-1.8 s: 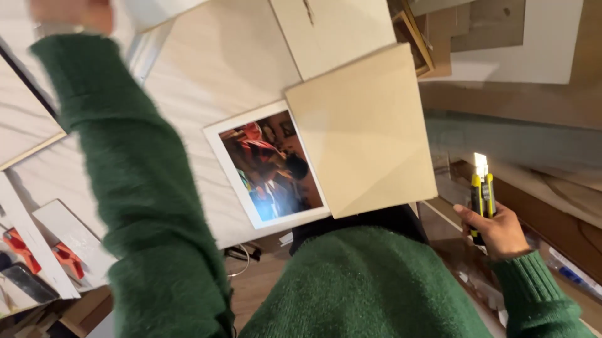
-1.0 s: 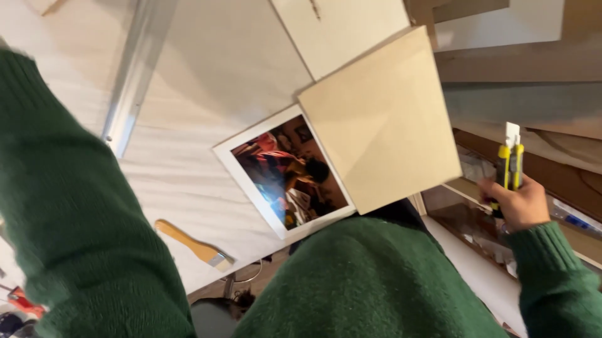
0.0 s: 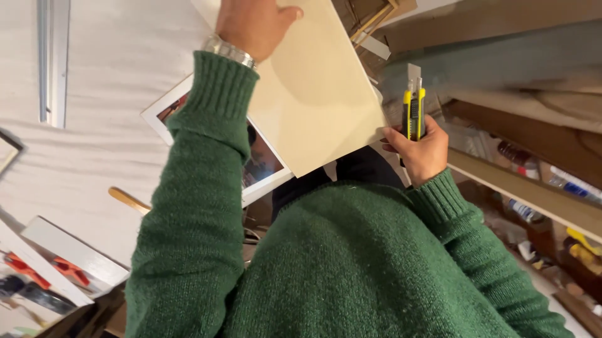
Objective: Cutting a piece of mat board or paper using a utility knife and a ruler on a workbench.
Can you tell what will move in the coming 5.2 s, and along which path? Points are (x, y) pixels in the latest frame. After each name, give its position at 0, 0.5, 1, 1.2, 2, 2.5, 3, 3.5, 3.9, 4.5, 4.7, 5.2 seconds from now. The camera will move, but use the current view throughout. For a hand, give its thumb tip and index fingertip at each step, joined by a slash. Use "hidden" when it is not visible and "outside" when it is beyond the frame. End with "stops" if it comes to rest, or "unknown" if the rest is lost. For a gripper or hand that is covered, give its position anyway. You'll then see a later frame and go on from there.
yellow and black utility knife: (413, 111) (412, 119) (424, 123) (434, 113) (487, 69) hidden hidden hidden hidden hidden hidden hidden
stack of cream paper sheets: (309, 86) (322, 83) (340, 79) (329, 60) (229, 54) (190, 64) (167, 125) (288, 235) (240, 281) (127, 322) (115, 303) (77, 284)
left hand: (301, 15)/(279, 6) (294, 16)/(262, 10) (323, 59)/(305, 24) (383, 168)/(373, 91) (160, 71)/(163, 43) (105, 59)/(131, 89) (103, 174)/(128, 164) (343, 255)/(341, 234) (231, 297)/(215, 265) (134, 299)/(127, 306) (143, 272)/(129, 274) (124, 242)/(114, 237)
right hand: (387, 130)/(398, 126) (381, 137)/(396, 132) (384, 141)/(399, 136) (393, 134)/(408, 130) (460, 89)/(467, 85) outside outside/(356, 11) (317, 169)/(296, 136) (306, 257)/(283, 244) (167, 262)/(158, 260) (163, 246)/(154, 240) (150, 222)/(139, 215)

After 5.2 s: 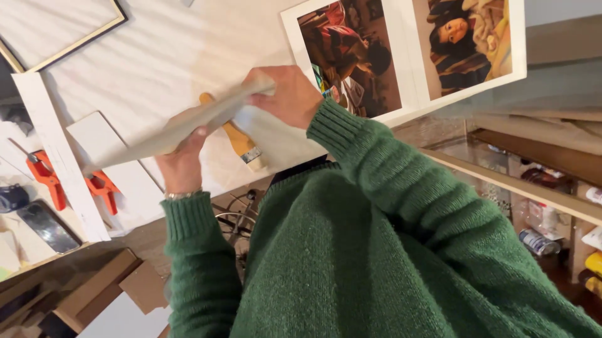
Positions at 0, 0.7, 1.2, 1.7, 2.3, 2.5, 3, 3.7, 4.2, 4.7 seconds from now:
stack of cream paper sheets: (179, 130) (203, 85) (89, 154) (95, 104) outside outside outside outside (134, 2) (125, 10)
flat brush with wooden handle: (235, 136) (232, 123) (230, 114) (230, 115) (554, 38) outside outside outside outside outside
left hand: (199, 131)/(192, 119) (122, 93)/(76, 58) (107, 175)/(92, 157) (99, 129)/(100, 109) (167, 19)/(164, 0) (179, 11)/outside (179, 13)/outside (193, 31)/(195, 18) (175, 60)/(176, 40) (161, 62)/(171, 47)
right hand: (252, 103)/(242, 93) (304, 112)/(297, 106) (246, 160)/(231, 142) (252, 131)/(219, 110) (511, 44)/(516, 32) outside outside outside outside outside

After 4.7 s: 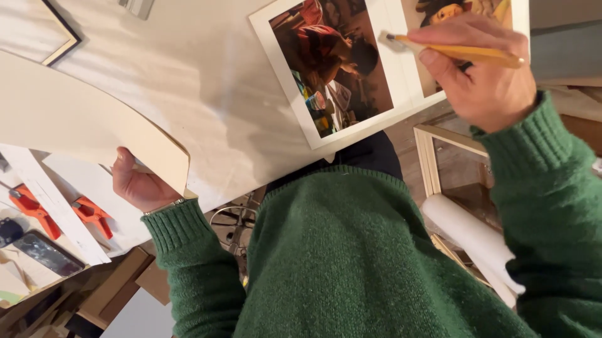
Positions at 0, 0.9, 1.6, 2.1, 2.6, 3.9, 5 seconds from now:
stack of cream paper sheets: (73, 113) (70, 125) (77, 131) (79, 135) (77, 141) (77, 130) (76, 129)
flat brush with wooden handle: (451, 50) (403, 60) (388, 39) (353, 105) (347, 81) (369, 86) (298, 111)
left hand: (119, 151)/(127, 132) (119, 156)/(123, 141) (128, 162)/(130, 144) (134, 166)/(136, 147) (129, 170)/(132, 158) (131, 165)/(134, 146) (132, 165)/(134, 146)
right hand: (419, 55)/(412, 40) (408, 72)/(397, 72) (380, 60)/(370, 56) (351, 108)/(341, 102) (345, 103)/(330, 93) (389, 80)/(378, 72) (319, 96)/(304, 91)

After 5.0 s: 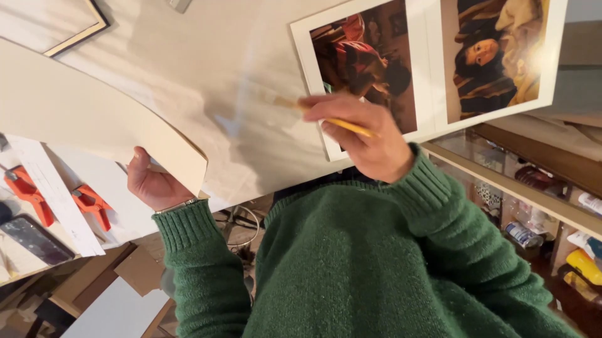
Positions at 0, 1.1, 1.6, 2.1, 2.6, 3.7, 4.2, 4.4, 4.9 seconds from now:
stack of cream paper sheets: (83, 108) (93, 98) (97, 93) (93, 110) (102, 95) (109, 94) (135, 91) (205, 84) (241, 67)
print sheet with two photographs: (426, 64) (426, 64) (426, 64) (426, 64) (426, 64) (426, 64) (426, 64) (426, 64) (424, 35)
flat brush with wooden handle: (325, 116) (405, 168) (425, 148) (238, 157) (233, 124) stops
left hand: (137, 151)/(141, 132) (139, 141)/(150, 124) (142, 143)/(150, 124) (134, 148)/(138, 119) (141, 141)/(147, 122) (148, 141)/(156, 127) (183, 139)/(195, 129) (232, 135)/(227, 100) (263, 122)/(257, 95)
right hand: (344, 104)/(329, 98) (406, 166)/(399, 158) (420, 145)/(410, 143) (252, 163)/(252, 156) (345, 181)/(344, 164) (368, 161)/(356, 137) (389, 149)/(385, 142) (508, 74)/(506, 60) (521, 11)/(512, 12)

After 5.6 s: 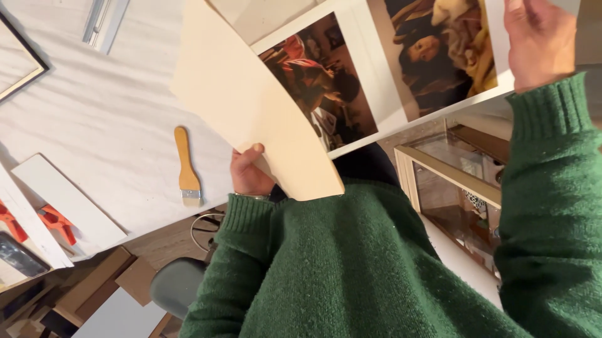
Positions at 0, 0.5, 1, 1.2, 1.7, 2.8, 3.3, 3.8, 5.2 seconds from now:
stack of cream paper sheets: (249, 103) (250, 102) (233, 106) (233, 107) (234, 107) (230, 111) (258, 98) (298, 74) (311, 67)
print sheet with two photographs: (372, 66) (371, 68) (356, 75) (355, 73) (352, 74) (362, 93) (392, 77) stops
left hand: (258, 148)/(254, 121) (260, 149)/(258, 121) (247, 151)/(241, 127) (247, 149)/(241, 126) (245, 149)/(240, 126) (243, 153)/(238, 127) (248, 143)/(240, 116) (280, 124)/(278, 110) (237, 28)/(237, 19)
right hand: outside/(511, 21) (508, 7)/(506, 8) (484, 18)/(479, 12) (483, 21)/(478, 13) (479, 25)/(476, 14) (337, 33)/(336, 8) (389, 67)/(371, 67) (372, 137)/(365, 137) (384, 135)/(379, 134)

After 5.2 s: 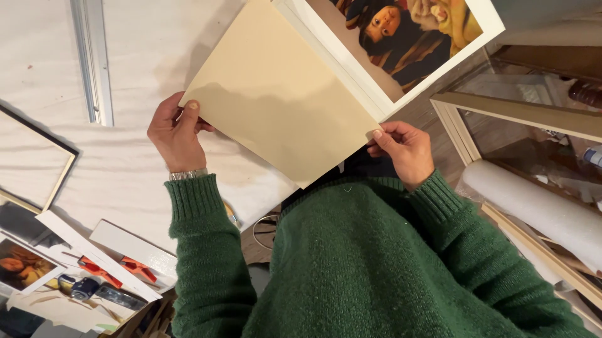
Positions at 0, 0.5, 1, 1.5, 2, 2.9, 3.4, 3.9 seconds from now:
long metal ruler: (91, 58) (91, 58) (91, 58) (91, 58) (91, 58) (88, 76) (107, 96) (297, 164)
left hand: (192, 100)/(191, 91) (196, 97)/(195, 87) (194, 97)/(192, 83) (193, 96)/(191, 84) (183, 106)/(175, 92) (104, 107)/(67, 92) (101, 152)/(97, 140) (200, 148)/(211, 142)
right hand: (378, 133)/(375, 131) (381, 130)/(379, 131) (381, 130)/(378, 133) (379, 132)/(377, 134) (382, 131)/(379, 134) (401, 133)/(389, 144) (379, 147)/(371, 151) (391, 165)/(381, 152)

